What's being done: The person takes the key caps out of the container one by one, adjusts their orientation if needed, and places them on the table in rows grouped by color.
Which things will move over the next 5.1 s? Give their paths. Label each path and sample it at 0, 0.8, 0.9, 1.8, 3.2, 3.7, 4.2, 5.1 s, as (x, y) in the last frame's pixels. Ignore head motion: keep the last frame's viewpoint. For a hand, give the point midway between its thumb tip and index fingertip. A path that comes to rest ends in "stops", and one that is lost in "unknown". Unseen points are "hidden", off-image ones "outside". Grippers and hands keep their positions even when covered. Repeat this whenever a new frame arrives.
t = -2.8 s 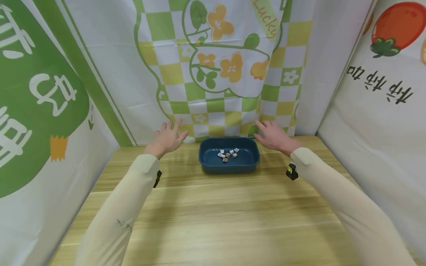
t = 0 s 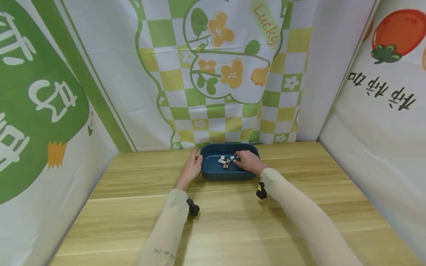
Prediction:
pale pink keycap: (234, 161) (235, 161) (234, 161) (235, 159) (236, 156) hidden hidden (219, 192)
right hand: (228, 158) (227, 160) (227, 160) (229, 159) (230, 156) (231, 160) (224, 168) (214, 191)

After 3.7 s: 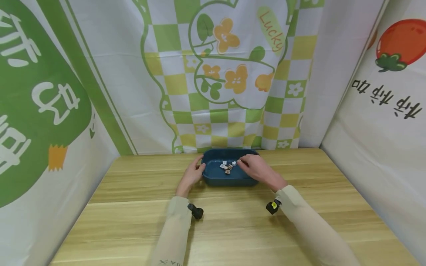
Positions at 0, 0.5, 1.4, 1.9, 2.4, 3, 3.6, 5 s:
right hand: (234, 165) (226, 174) (216, 196) (210, 201) (211, 200) (214, 194) (218, 186) (223, 162)

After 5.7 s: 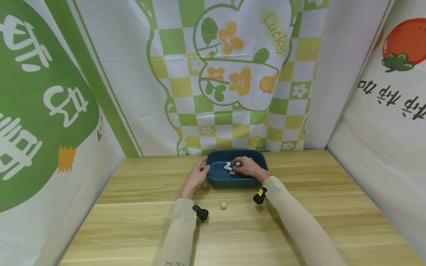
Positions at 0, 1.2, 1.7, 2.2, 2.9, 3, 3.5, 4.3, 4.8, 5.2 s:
pale pink keycap: (234, 168) (234, 167) (234, 165) (237, 164) (238, 170) (239, 172) (238, 180) (236, 194) (235, 199) (233, 202)
right hand: (226, 166) (227, 168) (227, 165) (230, 162) (231, 170) (231, 171) (231, 180) (229, 194) (228, 199) (226, 203)

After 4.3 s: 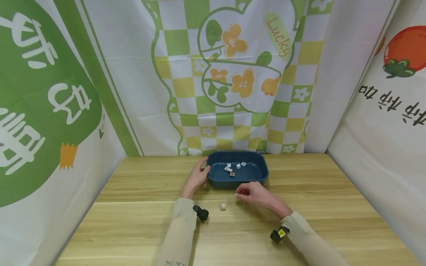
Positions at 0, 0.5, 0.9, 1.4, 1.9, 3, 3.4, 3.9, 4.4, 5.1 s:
pale pink keycap: (236, 195) (235, 200) (233, 203) (232, 205) stops
right hand: (229, 195) (229, 200) (226, 203) (225, 204) (226, 205) (227, 188) (229, 174) (229, 168) (227, 169) (224, 173)

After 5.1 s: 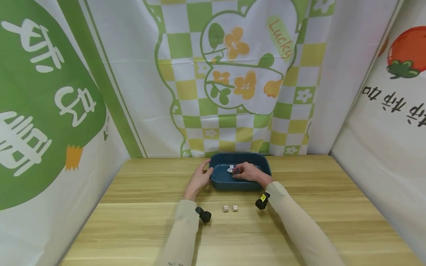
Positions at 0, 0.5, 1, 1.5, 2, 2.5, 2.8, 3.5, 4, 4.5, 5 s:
pale pink keycap: (234, 176) (234, 175) (235, 175) (236, 173) (236, 168) (237, 168) (238, 168) (242, 174) (244, 183) (246, 190) (245, 197)
right hand: (227, 174) (227, 176) (228, 175) (229, 174) (230, 169) (230, 168) (232, 170) (236, 176) (238, 185) (240, 191) (240, 198)

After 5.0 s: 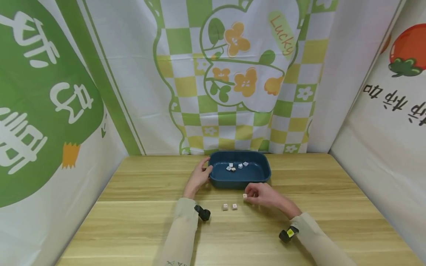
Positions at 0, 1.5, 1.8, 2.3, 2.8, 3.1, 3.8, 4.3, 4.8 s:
pale pink keycap: (245, 196) (244, 206) stops
right hand: (239, 196) (239, 205) (240, 202) (238, 190) (236, 177) (235, 173) (229, 169) (227, 165) (226, 166)

